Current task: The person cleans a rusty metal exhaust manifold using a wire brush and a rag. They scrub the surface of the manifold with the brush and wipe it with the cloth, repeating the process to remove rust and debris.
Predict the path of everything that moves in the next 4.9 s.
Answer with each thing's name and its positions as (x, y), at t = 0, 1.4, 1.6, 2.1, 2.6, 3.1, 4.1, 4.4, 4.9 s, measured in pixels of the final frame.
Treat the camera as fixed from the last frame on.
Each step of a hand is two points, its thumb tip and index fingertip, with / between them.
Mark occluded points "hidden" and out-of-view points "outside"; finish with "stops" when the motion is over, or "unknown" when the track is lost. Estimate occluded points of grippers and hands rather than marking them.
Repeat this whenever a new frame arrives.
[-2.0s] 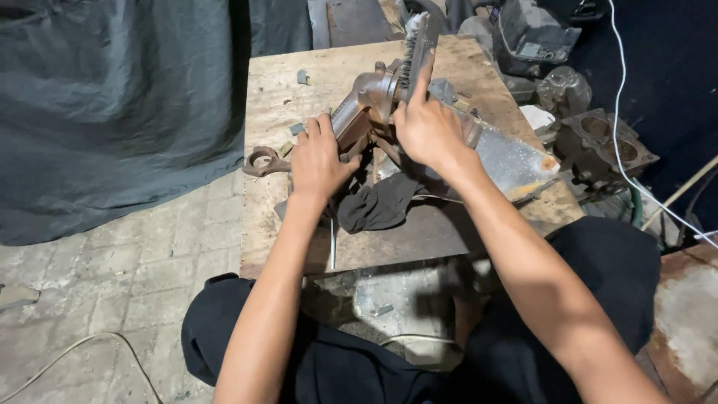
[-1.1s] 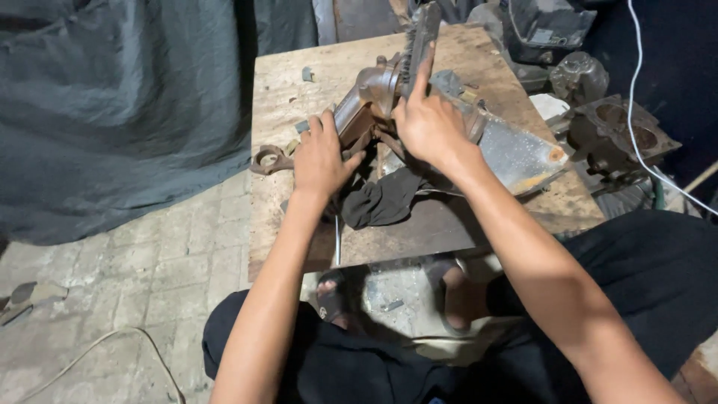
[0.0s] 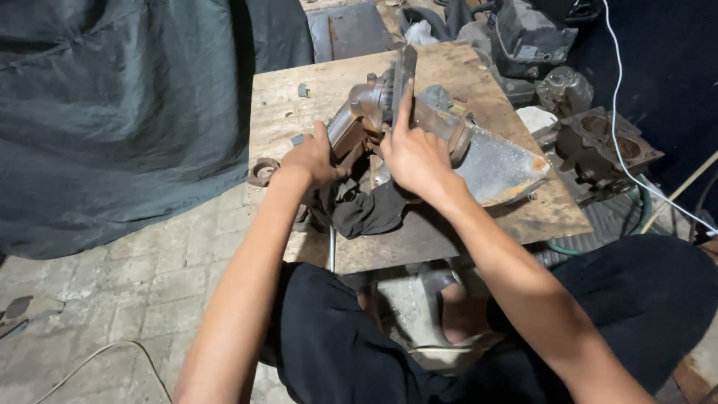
right hand: (391, 132)/(410, 84) (382, 133)/(405, 77) (386, 119)/(412, 70) (382, 132)/(409, 81) (381, 138)/(410, 95) (385, 151)/(411, 103) (382, 163)/(401, 110) (380, 118)/(413, 62) (403, 111)/(427, 64)

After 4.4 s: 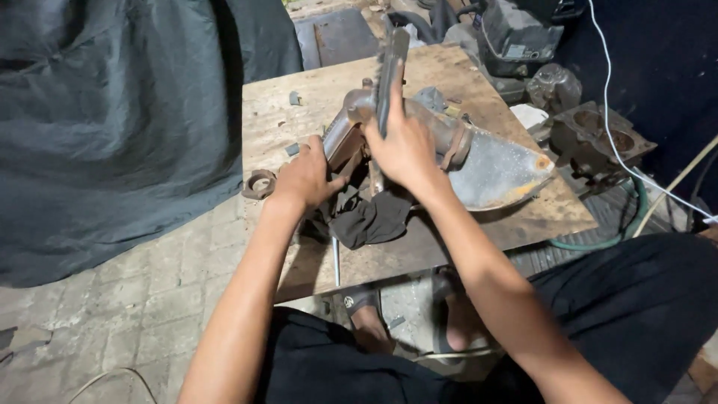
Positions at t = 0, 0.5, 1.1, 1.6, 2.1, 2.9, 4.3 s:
right hand: (372, 127)/(402, 69) (395, 119)/(416, 70) (379, 149)/(409, 93) (388, 116)/(418, 71) (389, 135)/(417, 89) (383, 159)/(409, 109) (380, 186)/(403, 126)

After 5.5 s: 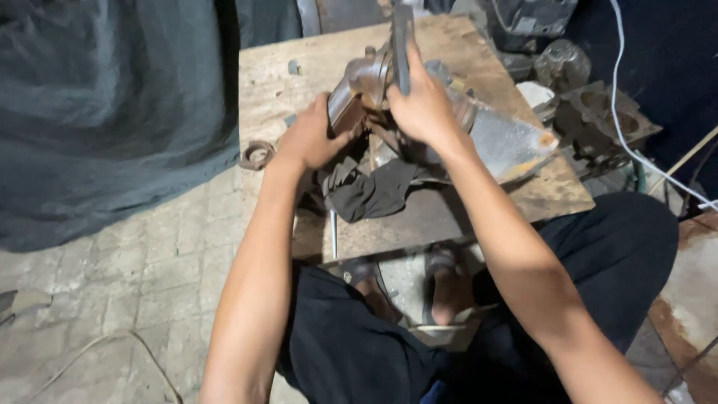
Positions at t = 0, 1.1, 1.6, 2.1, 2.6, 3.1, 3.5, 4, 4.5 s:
right hand: (402, 96)/(411, 34) (398, 97)/(416, 50) (388, 113)/(406, 65) (397, 153)/(406, 98) (398, 164)/(405, 114) (399, 162)/(406, 110) (455, 109)/(464, 67) (396, 67)/(417, 13) (394, 61)/(413, 37)

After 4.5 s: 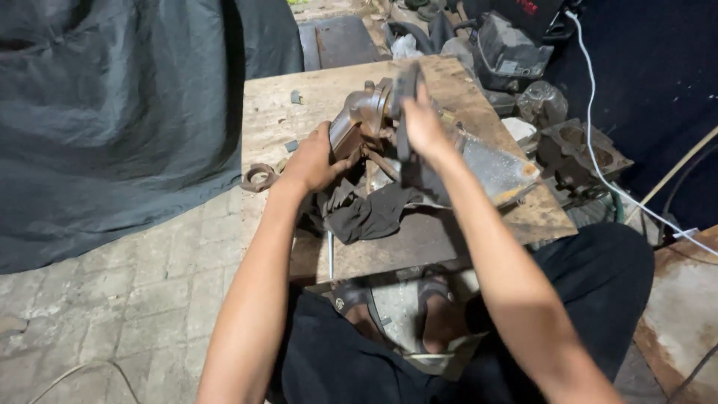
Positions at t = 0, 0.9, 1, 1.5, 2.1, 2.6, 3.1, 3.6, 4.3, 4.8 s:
left hand: (349, 165)/(328, 128) (350, 165)/(329, 130) (350, 163)/(328, 130) (347, 165)/(325, 131) (346, 167)/(324, 134) (344, 166)/(323, 132) (346, 166)/(324, 129) (347, 167)/(325, 130) (328, 206)/(320, 130) (310, 215)/(304, 145)
right hand: (391, 97)/(408, 77) (391, 93)/(412, 69) (388, 93)/(411, 69) (387, 105)/(410, 86) (388, 129)/(408, 98) (384, 121)/(405, 92) (389, 120)/(412, 85) (387, 120)/(406, 91) (386, 126)/(405, 92) (385, 136)/(404, 104)

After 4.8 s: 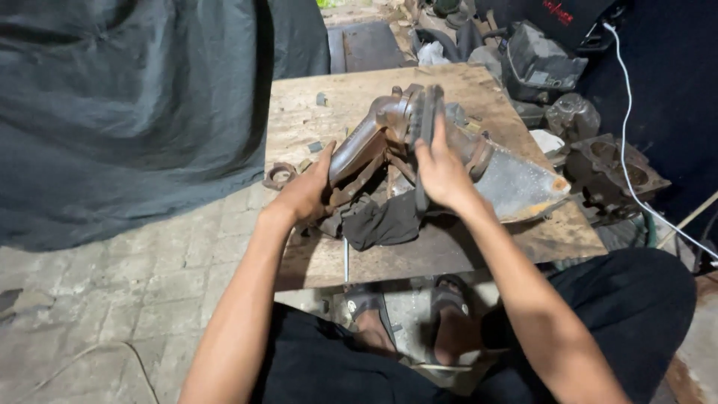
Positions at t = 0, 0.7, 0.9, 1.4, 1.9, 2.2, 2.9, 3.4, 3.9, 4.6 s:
left hand: (332, 212)/(332, 141) (350, 203)/(330, 148) (356, 196)/(329, 155) (362, 192)/(328, 156) (364, 183)/(328, 153) (351, 175)/(331, 156) (340, 173)/(344, 148) stops
right hand: (416, 137)/(437, 106) (433, 206)/(422, 177) (435, 265)/(416, 226) (422, 300)/(411, 257) (416, 291)/(407, 257) (432, 299)/(423, 266) (365, 204)/(399, 183) (368, 199)/(396, 182) (360, 200)/(394, 181) (353, 200)/(390, 176)

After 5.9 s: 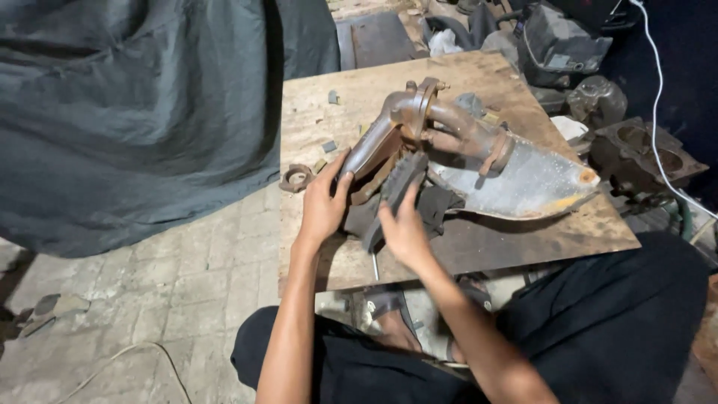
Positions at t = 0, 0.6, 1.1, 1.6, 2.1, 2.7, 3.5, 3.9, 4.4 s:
right hand: (372, 209)/(406, 183) (359, 226)/(394, 189) (367, 199)/(404, 168) (350, 227)/(386, 195) (350, 234)/(386, 201) (378, 212)/(410, 185) (363, 213)/(398, 182) (363, 209)/(399, 179) (349, 240)/(382, 201)

